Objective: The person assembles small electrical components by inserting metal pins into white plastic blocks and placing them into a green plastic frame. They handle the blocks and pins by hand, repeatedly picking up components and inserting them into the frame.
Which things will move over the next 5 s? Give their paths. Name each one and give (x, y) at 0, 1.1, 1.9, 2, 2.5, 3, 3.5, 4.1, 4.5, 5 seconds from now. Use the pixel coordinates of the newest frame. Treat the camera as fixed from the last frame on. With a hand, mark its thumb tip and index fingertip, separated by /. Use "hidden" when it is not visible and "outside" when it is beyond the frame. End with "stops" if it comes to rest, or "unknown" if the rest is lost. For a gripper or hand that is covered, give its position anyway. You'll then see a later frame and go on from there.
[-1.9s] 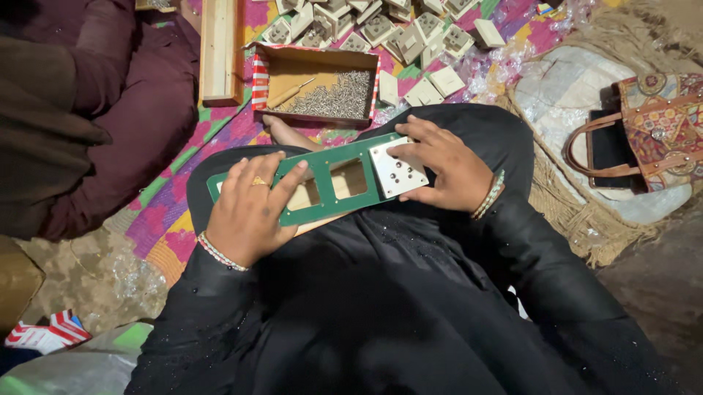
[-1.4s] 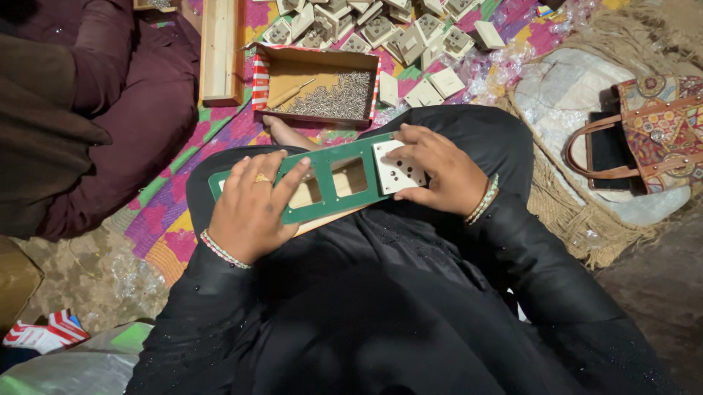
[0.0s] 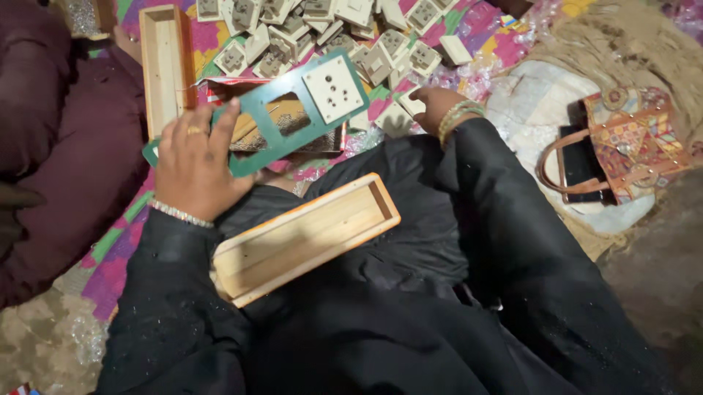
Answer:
green plastic frame: (259, 124) (298, 112) (312, 118) (314, 114) (309, 111) (301, 106) (299, 106) (307, 128) (308, 127) (314, 128)
white socket block: (333, 90) (356, 90) (367, 82) (369, 80) (376, 75) (358, 81) (359, 78) (371, 92) (380, 101) (384, 99)
white switch block: (413, 101) (381, 83) (335, 115) (335, 110) (333, 111) (325, 100) (324, 96) (322, 125) (325, 128) (329, 132)
white switch block: (415, 90) (415, 90) (415, 90) (415, 90) (415, 90) (416, 112) (427, 61) (349, 112) (316, 136) (297, 139)
left hand: (255, 171)/(234, 101) (290, 155)/(290, 89) (301, 153)/(303, 97) (303, 151)/(301, 93) (310, 148)/(296, 85) (289, 138)/(284, 86) (290, 141)/(284, 83) (301, 170)/(287, 100) stops
right hand: (419, 117)/(419, 94) (398, 80)/(400, 68) (347, 111)/(347, 89) (346, 108)/(343, 82) (342, 131)/(334, 94) (417, 124)/(427, 109) (411, 91)/(443, 56) (347, 150)/(355, 81) (320, 170)/(320, 106) (339, 165)/(304, 102)

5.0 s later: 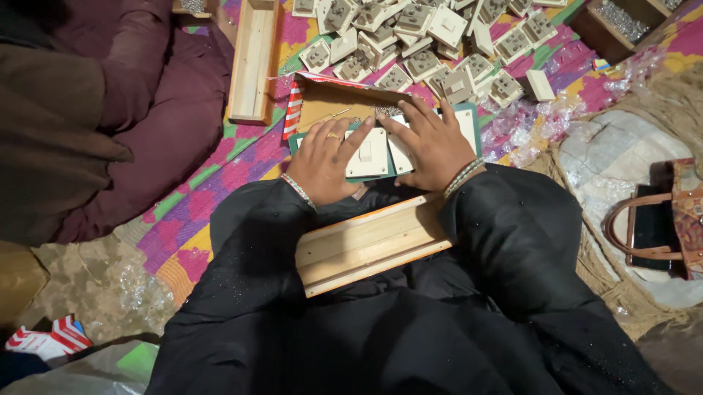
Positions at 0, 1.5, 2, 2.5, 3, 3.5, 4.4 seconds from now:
green plastic frame: (384, 145) (390, 145) (392, 142) (398, 146) (405, 143) (451, 108) (445, 121)
white socket block: (465, 131) (465, 136) (468, 132) (467, 144) (469, 142) (518, 131) (502, 135)
white switch block: (366, 153) (368, 148) (374, 143) (388, 147) (388, 145) (430, 106) (423, 114)
left hand: (362, 184)/(368, 118) (368, 182)/(356, 122) (360, 186)/(352, 109) (351, 175)/(366, 113) (355, 179)/(360, 120) (339, 120)/(340, 117) (331, 147)/(329, 147)
right hand: (400, 184)/(381, 118) (398, 173)/(386, 120) (400, 166)/(390, 113) (397, 178)/(380, 116) (399, 170)/(379, 119) (432, 141)/(436, 76) (428, 149)/(417, 91)

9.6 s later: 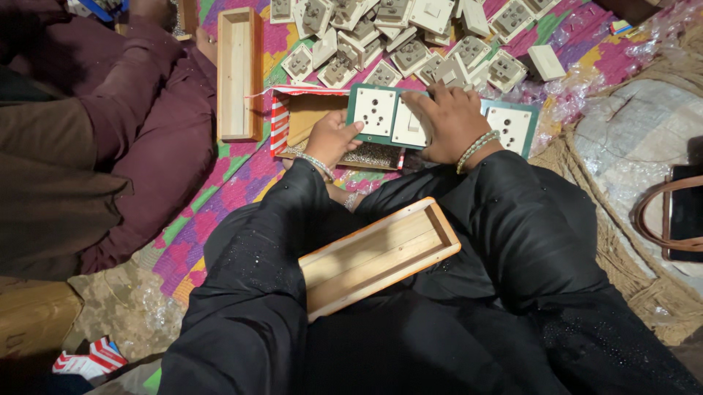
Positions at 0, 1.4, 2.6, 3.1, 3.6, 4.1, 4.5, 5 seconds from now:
green plastic frame: (442, 122) (446, 124) (430, 138) (428, 138) (427, 141) (436, 129) (441, 134) (439, 139)
white socket block: (507, 129) (511, 132) (496, 137) (493, 139) (491, 137) (505, 138) (509, 140) (503, 141)
white switch block: (411, 122) (414, 122) (402, 139) (399, 140) (397, 145) (407, 132) (410, 137) (406, 141)
left hand: (361, 124)/(360, 117) (335, 138)/(336, 138) (330, 107)/(336, 102) (346, 116)/(344, 118) (344, 124)/(341, 116) (334, 111)/(340, 112) (344, 158)/(343, 154) (319, 120)/(319, 111)
right hand: (426, 153)/(407, 94) (429, 152)/(412, 96) (414, 170)/(392, 113) (415, 170)/(390, 116) (411, 172)/(387, 121) (422, 166)/(405, 106) (425, 167)/(408, 109) (424, 168)/(402, 115)

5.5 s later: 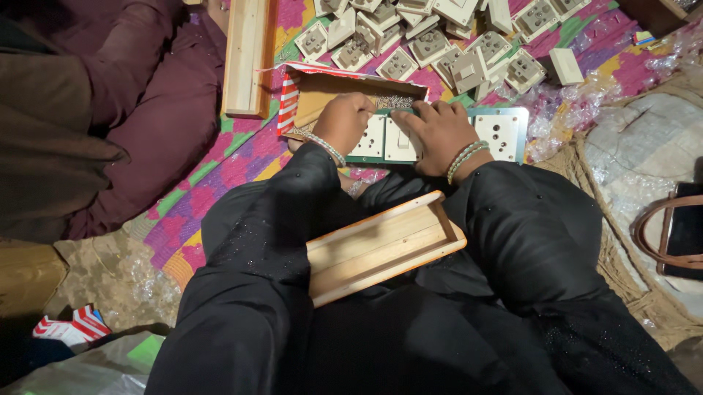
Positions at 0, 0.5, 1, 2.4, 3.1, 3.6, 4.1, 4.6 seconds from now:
green plastic frame: (431, 136) (431, 136) (442, 121) (427, 129) (425, 134) (422, 137) (420, 146) (425, 145)
white switch block: (402, 139) (402, 139) (409, 121) (399, 132) (394, 141) (394, 142) (394, 146) (399, 145)
left hand: (368, 112)/(369, 109) (374, 109)/(377, 107) (351, 132)/(346, 125) (378, 108)/(372, 106) (369, 123)/(367, 115) (372, 124)/(369, 114) (380, 125)/(372, 119) (377, 136)/(375, 124)
right hand: (419, 163)/(396, 114) (420, 163)/(397, 113) (423, 150)/(408, 92) (413, 158)/(394, 105) (415, 158)/(387, 114) (415, 167)/(390, 114) (413, 171)/(388, 118) (417, 169)/(392, 124)

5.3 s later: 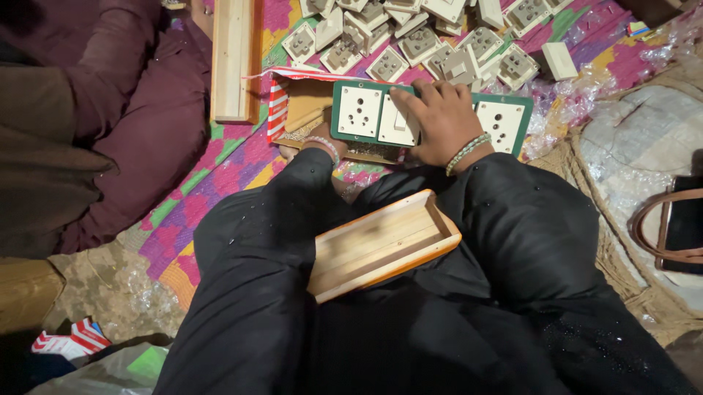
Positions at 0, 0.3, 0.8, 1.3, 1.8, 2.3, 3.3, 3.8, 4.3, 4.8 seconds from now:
green plastic frame: (431, 120) (436, 119) (436, 118) (435, 121) (443, 109) (436, 114) (417, 136) stops
white socket block: (499, 126) (501, 130) (501, 129) (501, 134) (508, 130) (502, 128) (479, 136) stops
white switch block: (399, 120) (401, 118) (401, 117) (399, 118) (409, 105) (402, 113) (384, 139) stops
left hand: (343, 132)/(341, 127) (324, 127)/(324, 127) (363, 120)/(363, 119) (375, 123)/(372, 116) (366, 126)/(370, 109) (344, 141)/(339, 143) (367, 112)/(367, 106) (361, 113)/(358, 103) (369, 117)/(364, 112) (367, 114)/(362, 114)
right hand: (412, 151)/(396, 90) (420, 145)/(404, 88) (413, 148)/(405, 88) (412, 150)/(403, 87) (418, 142)/(419, 72) (415, 144)/(414, 79) (404, 163)/(381, 113) (401, 163)/(383, 104) stops

